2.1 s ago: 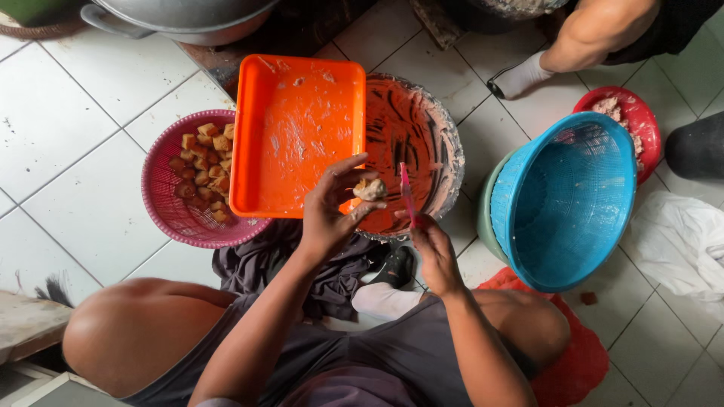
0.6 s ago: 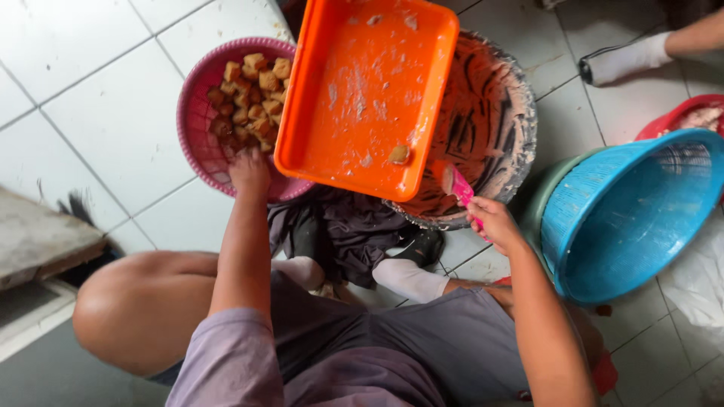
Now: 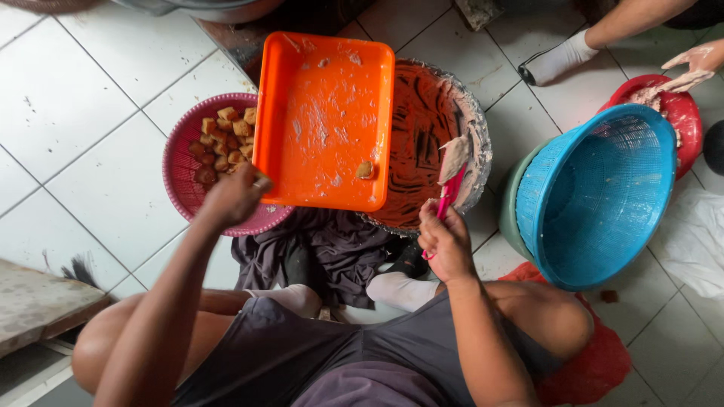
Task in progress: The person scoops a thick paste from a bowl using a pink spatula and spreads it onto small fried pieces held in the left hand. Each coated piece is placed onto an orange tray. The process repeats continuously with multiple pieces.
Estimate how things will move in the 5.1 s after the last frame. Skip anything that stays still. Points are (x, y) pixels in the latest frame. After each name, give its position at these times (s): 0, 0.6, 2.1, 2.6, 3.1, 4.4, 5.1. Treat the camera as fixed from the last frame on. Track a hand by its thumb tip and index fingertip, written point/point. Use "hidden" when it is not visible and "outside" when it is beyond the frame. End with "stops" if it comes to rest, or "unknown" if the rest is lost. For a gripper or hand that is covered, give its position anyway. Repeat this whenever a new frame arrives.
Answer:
pink spatula: (450, 190) (457, 180) (444, 183) (414, 194) (406, 228) (418, 182) hidden
fried tofu piece: (261, 182) (408, 211) (410, 165) (395, 155) (415, 167) (348, 207) (348, 207)
left hand: (267, 181)/(257, 183) (399, 204)/(405, 206) (416, 187)/(411, 157) (387, 167)/(394, 138) (420, 185)/(413, 159) (223, 150)/(214, 143) (266, 208)/(247, 194)
right hand: (430, 211)/(428, 211) (424, 204)/(425, 203) (457, 203)/(465, 186) (443, 217)/(449, 199) (404, 228)/(386, 213) (425, 192)/(421, 189) (398, 176)/(397, 181)

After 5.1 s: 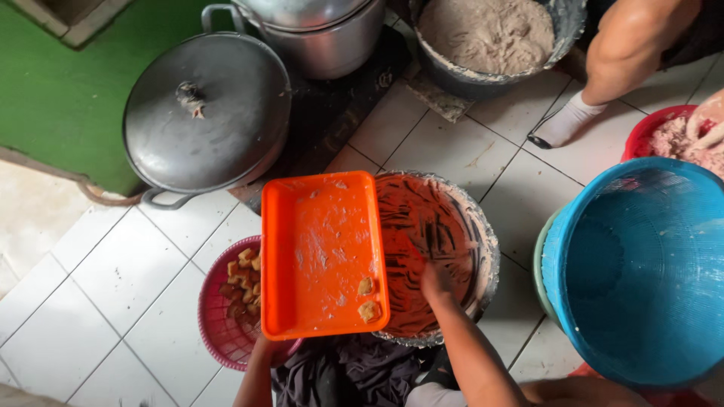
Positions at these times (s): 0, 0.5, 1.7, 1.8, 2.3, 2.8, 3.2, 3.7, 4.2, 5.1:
pink spatula: hidden hidden (444, 247) (430, 239) (440, 208) (437, 247) (413, 256) (432, 255) (417, 265) (468, 278)
fried tofu piece: hidden hidden (259, 263) (298, 256) (414, 257) (378, 237) (383, 239) (390, 242) (380, 251) (362, 264)
left hand: (306, 318)/(291, 307) (317, 315)/(288, 301) (266, 263)/(260, 269) (306, 255)/(299, 263) (417, 258)/(425, 254) (367, 236)/(373, 236) (388, 268)/(375, 224) (398, 261)/(387, 233) (381, 260)/(378, 237) (372, 265)/(367, 250)
right hand: (423, 265)/(424, 270) (379, 298)/(376, 299) (426, 246)/(427, 256) (416, 252)/(415, 257) (406, 234)/(403, 240) (434, 251)/(420, 266) (426, 278)/(417, 260) (454, 272)/(456, 254) (440, 284)/(438, 264) (468, 297)/(445, 290)

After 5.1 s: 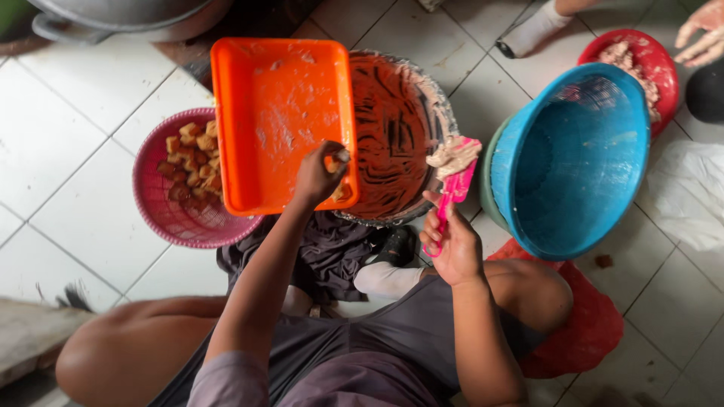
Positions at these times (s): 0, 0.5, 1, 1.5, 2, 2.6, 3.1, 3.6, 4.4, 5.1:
pink spatula: (455, 187) (462, 195) (447, 173) (426, 160) (447, 164) (408, 181) (403, 163) (414, 161) (421, 160) (403, 165)
fried tofu piece: hidden hidden hidden (359, 166) (394, 184) (384, 175) (375, 160) (386, 174) (341, 159) (321, 197)
left hand: (346, 164)/(342, 147) (173, 184)/(155, 179) (177, 190)/(163, 188) (358, 167)/(348, 164) (390, 179)/(394, 179) (377, 171)/(390, 142) (365, 173)/(373, 141) (370, 209)/(373, 153) (341, 172)/(332, 153) (180, 160)/(176, 160)
right hand: (453, 205)/(427, 196) (463, 209)/(439, 208) (449, 184)/(425, 187) (396, 196)/(399, 182) (417, 193)/(415, 190) (421, 207)/(420, 193) (425, 193)/(425, 169) (426, 194)/(439, 162) (429, 196)/(432, 174) (415, 179)/(413, 180)

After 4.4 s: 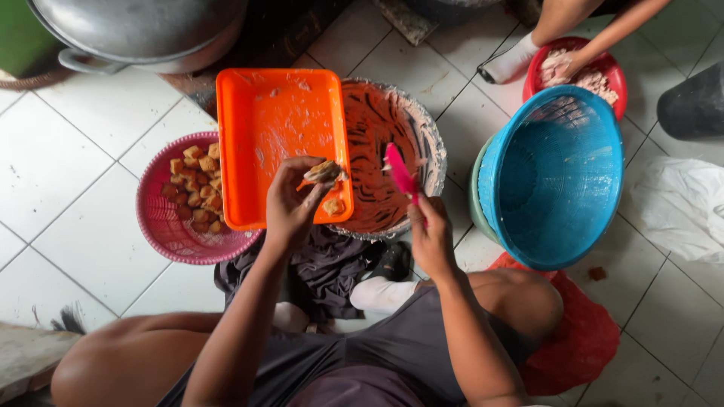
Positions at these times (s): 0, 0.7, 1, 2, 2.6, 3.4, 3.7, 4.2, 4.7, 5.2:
pink spatula: (400, 172) (392, 183) (387, 181) (389, 245) (422, 208) (435, 203) (429, 199) (421, 206) (427, 203) (419, 202)
fried tofu piece: (324, 173) (309, 217) stops
fried tofu piece: hidden hidden hidden hidden hidden hidden hidden (380, 217) (379, 225) (365, 206)
left hand: (326, 186)/(316, 169) (178, 188)/(175, 188) (184, 234)/(168, 226) (263, 251)/(243, 247) (204, 249)/(175, 230) (230, 231)/(218, 224) (174, 212)/(171, 207) (375, 226)/(384, 207) (375, 232)/(367, 227) (366, 206)/(367, 208)
right hand: (411, 205)/(412, 184) (404, 197)/(403, 197) (406, 193)/(403, 188) (403, 241)/(404, 243) (432, 227)/(429, 231) (427, 227)/(424, 224) (419, 228)/(414, 222) (385, 232)/(389, 216) (397, 228)/(401, 220) (403, 225)/(396, 219)

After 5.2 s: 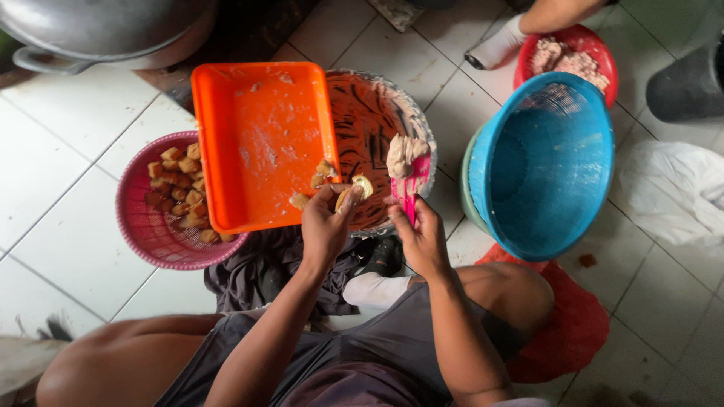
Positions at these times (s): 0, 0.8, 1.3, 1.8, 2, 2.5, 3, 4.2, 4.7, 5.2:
pink spatula: (409, 184) (407, 195) (385, 206) (416, 191) (430, 194) (406, 180) (392, 199) (399, 242) (395, 208) (383, 212)
fried tofu piece: (355, 191) (375, 189) (349, 181) (331, 175) (304, 186) (293, 172) stops
left hand: (357, 189)/(358, 191) (377, 215)/(372, 179) (339, 188)/(344, 163) (340, 196)/(327, 174) (311, 195)/(296, 178) (165, 189)/(154, 181) (157, 222)/(144, 218) (211, 244)/(209, 246) (184, 179)/(194, 168) (349, 244)/(354, 208)
right hand: (394, 208)/(386, 202) (420, 214)/(423, 195) (407, 223)/(408, 211) (427, 212)/(413, 226) (439, 211)/(413, 223) (425, 190)/(421, 186) (403, 213)/(405, 214) (402, 261)/(398, 260) (381, 237)/(379, 235) (356, 242)/(358, 231)

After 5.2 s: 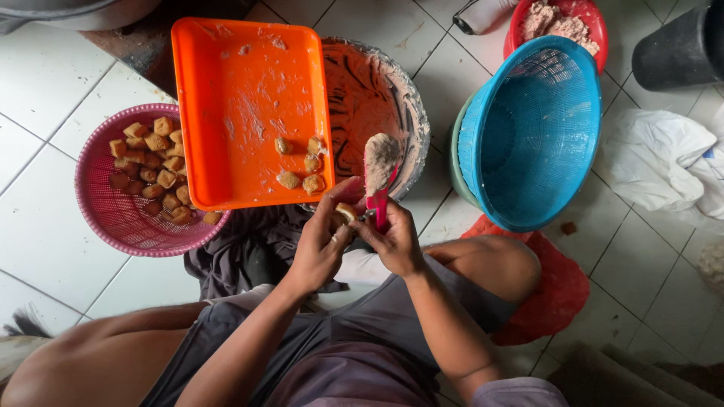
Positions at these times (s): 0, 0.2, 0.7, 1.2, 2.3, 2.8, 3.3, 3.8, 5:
pink spatula: (380, 190) (393, 184) (369, 199) (375, 184) (383, 195) (389, 209) (384, 202) (380, 199) (393, 182)
fried tofu piece: (347, 213) (353, 216) (344, 174) (356, 181) (307, 175) (300, 122) stops
left hand: (347, 224)/(350, 186) (343, 218)/(349, 197) (332, 181)/(326, 175) (346, 208)/(315, 152) (309, 192)/(284, 151) (186, 142)/(168, 133) (195, 221)/(178, 220) (179, 218)/(164, 203) (223, 214)/(228, 208)
right hand: (353, 222)/(354, 210) (368, 213)/(368, 204) (380, 213)/(357, 211) (384, 205)/(385, 198) (393, 209)/(373, 228) (403, 221)/(382, 241) (392, 220)/(374, 229) (386, 219)/(367, 226) (376, 217)/(377, 211)

